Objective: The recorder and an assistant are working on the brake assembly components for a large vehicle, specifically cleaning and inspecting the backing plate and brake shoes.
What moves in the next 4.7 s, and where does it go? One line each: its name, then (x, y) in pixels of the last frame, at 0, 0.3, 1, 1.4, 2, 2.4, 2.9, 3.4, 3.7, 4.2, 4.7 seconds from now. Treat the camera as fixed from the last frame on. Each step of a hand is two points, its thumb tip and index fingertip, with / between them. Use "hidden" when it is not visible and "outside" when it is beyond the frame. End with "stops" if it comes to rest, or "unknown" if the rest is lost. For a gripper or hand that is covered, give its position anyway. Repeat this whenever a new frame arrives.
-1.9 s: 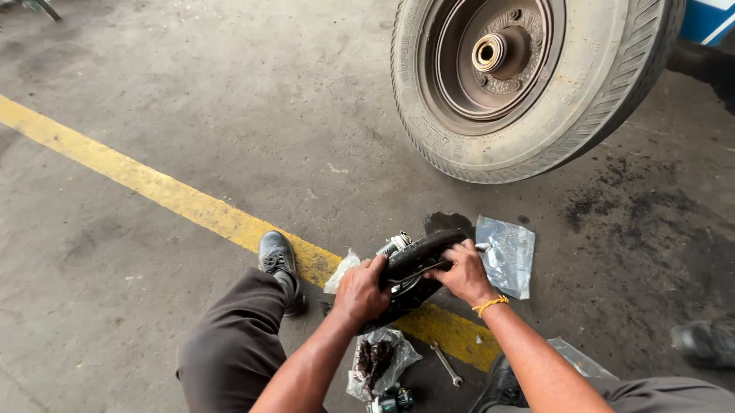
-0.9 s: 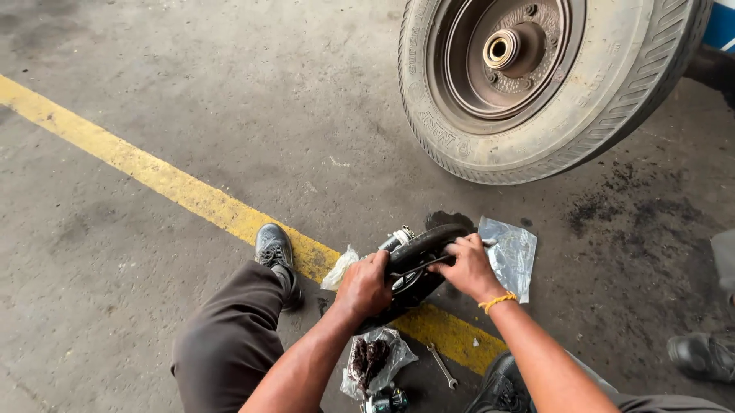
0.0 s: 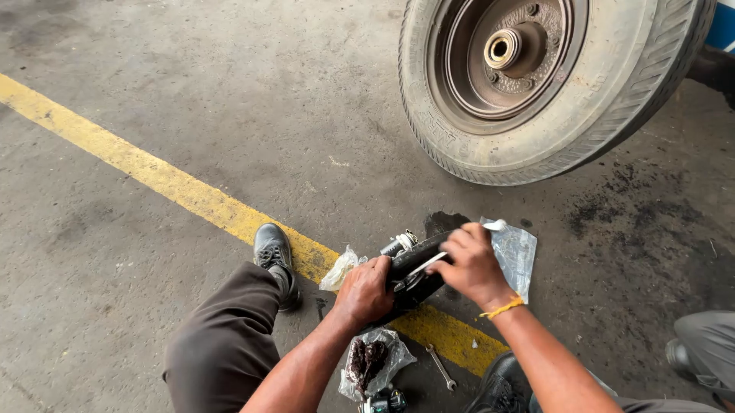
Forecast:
long silver ring spanner: (446, 255) (445, 261) (439, 258) (442, 253) (443, 256) (447, 264) (456, 269) (441, 251) (438, 233) (449, 258) (443, 264)
right hand: (428, 268)/(442, 253) (428, 271)/(444, 256) (424, 272)/(433, 262) (427, 266)/(444, 247) (429, 272)/(442, 253) (431, 270)/(453, 256) (441, 282)/(460, 265) (425, 264)/(439, 247) (493, 154)/(495, 171) (489, 155)/(492, 170) (449, 274)/(463, 251)

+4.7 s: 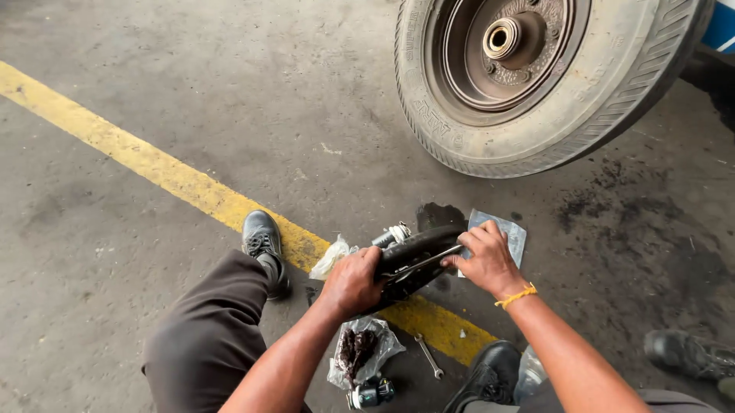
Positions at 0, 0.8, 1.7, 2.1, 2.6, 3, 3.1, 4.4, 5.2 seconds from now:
black brake backing plate: (405, 268) (407, 256) (411, 273) (409, 268) (411, 255) (407, 251) (407, 248) (399, 259) (401, 256)
long silver ring spanner: (440, 257) (434, 224) (451, 260) (445, 247) (447, 229) (441, 223) (442, 226) (435, 233) (436, 221)
left hand: (383, 276)/(376, 262) (380, 268)/(378, 259) (388, 277)/(384, 268) (385, 276)/(382, 265) (384, 271)/(385, 259) (382, 271)/(383, 259) (382, 270)/(383, 259) (377, 267)/(372, 256) (391, 271)/(388, 252)
right hand: (445, 267)/(460, 245) (459, 138)/(472, 160) (455, 268)/(466, 249) (451, 253)/(464, 237) (483, 141)/(486, 165) (498, 122)/(500, 137) (481, 149)/(489, 163) (438, 238)/(451, 220) (467, 138)/(481, 160)

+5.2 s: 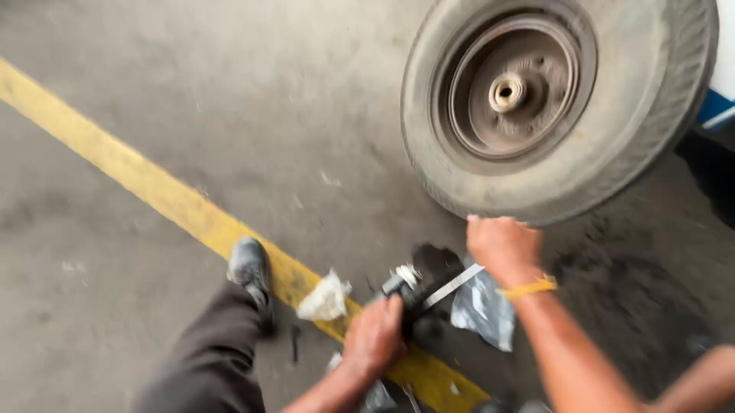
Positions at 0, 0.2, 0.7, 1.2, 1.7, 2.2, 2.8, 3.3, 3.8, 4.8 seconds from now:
black brake backing plate: (413, 315) (421, 297) (411, 333) (417, 330) (414, 323) (421, 325) (421, 334) (417, 336) (428, 321) (426, 340)
long silver ring spanner: (455, 283) (469, 278) (449, 301) (461, 327) (445, 315) (403, 358) (392, 379) (458, 300) (408, 350) (444, 407)
left hand: (401, 331)/(400, 310) (400, 324)/(400, 310) (389, 333)/(385, 314) (389, 343)/(382, 320) (391, 344)/(382, 324) (404, 327)/(389, 318) (404, 307)/(394, 313) (407, 305)/(395, 315) (412, 307)/(401, 311) (417, 297)/(405, 302)
right hand: (494, 202)/(506, 224) (511, 193)/(521, 221) (430, 321)/(442, 306) (451, 337)/(462, 334) (428, 324)/(435, 314) (395, 345)/(386, 345) (392, 356)/(383, 352) (418, 330)/(421, 315) (402, 337)/(398, 335) (444, 369)/(440, 366)

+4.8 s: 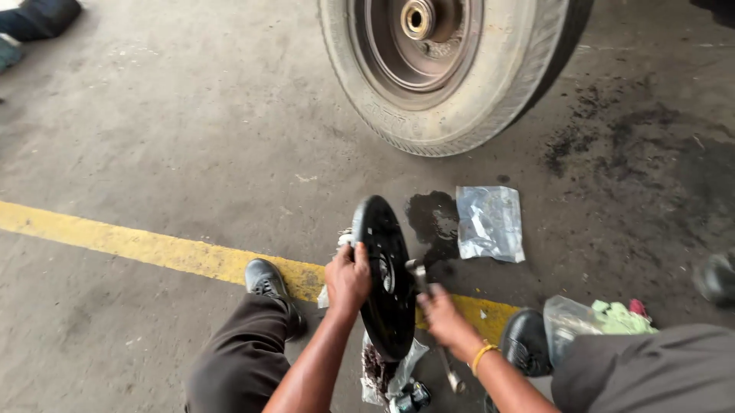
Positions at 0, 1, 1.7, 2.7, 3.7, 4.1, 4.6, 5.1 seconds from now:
black brake backing plate: (386, 276) (389, 262) (382, 264) (367, 275) (374, 285) (373, 281) (375, 282) (379, 277)
long silver ring spanner: (435, 325) (422, 225) (403, 229) (394, 221) (399, 238) (415, 240) (382, 247) (383, 234)
left hand: (361, 245)/(359, 253) (382, 269)/(378, 235) (371, 254)/(369, 243) (352, 254)/(349, 254) (355, 268)/(353, 264) (356, 268)/(354, 264) (360, 265)/(357, 261) (360, 261)/(358, 260)
right hand: (423, 295)/(422, 294) (399, 249)/(404, 251) (382, 251)/(385, 254) (370, 172)/(401, 173) (374, 160)/(408, 163) (434, 247)/(437, 232) (377, 244)/(387, 234) (368, 203)/(381, 208)

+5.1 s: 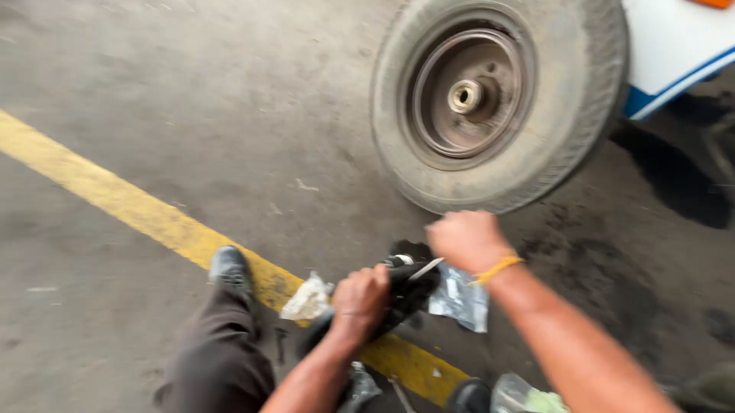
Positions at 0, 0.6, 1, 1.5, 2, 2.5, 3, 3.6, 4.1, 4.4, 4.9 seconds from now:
black brake backing plate: (390, 303) (382, 308) (380, 305) (378, 299) (377, 297) (376, 307) (366, 310) (376, 307) (382, 304) (303, 353) (386, 312)
long silver ring spanner: (433, 264) (429, 280) (440, 258) (424, 249) (418, 259) (419, 270) (401, 265) (409, 258) (420, 266) (421, 259) (433, 268)
left hand: (376, 282)/(375, 280) (373, 289)/(370, 287) (361, 287)/(358, 282) (361, 287)/(356, 282) (361, 285)/(358, 279) (371, 291)/(356, 283) (361, 283)/(359, 281) (365, 283)/(364, 281) (370, 285)/(370, 282) (373, 287)/(373, 285) (381, 298)/(375, 287)
right hand: (431, 231)/(439, 240) (402, 179)/(417, 190) (424, 158)/(445, 179) (417, 159)/(433, 183) (435, 198)/(444, 214) (422, 272)/(429, 268) (395, 268)/(403, 271) (377, 265)/(394, 261) (397, 231)/(411, 233) (342, 276)/(356, 267) (423, 281)/(432, 276)

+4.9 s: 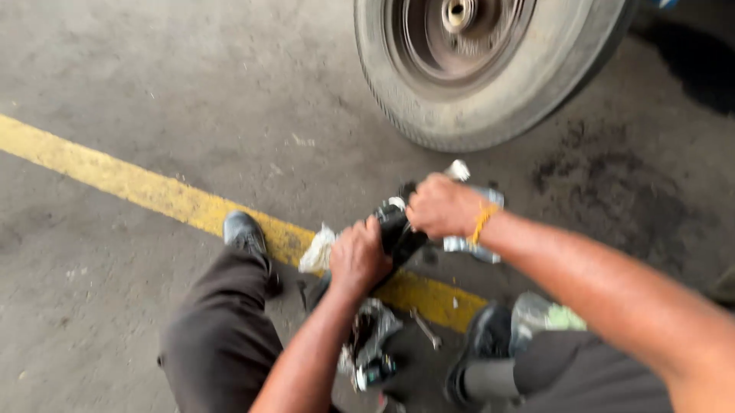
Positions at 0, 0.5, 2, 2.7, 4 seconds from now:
long silver ring spanner: (425, 206) (471, 275) (489, 275) stops
left hand: (378, 243)/(371, 233) (386, 224)/(370, 222) (379, 210)/(369, 220) stops
right hand: (417, 221)/(426, 215) (471, 278)/(468, 285) (392, 232)/(389, 223) (386, 231)/(385, 224) (384, 233)/(381, 230)

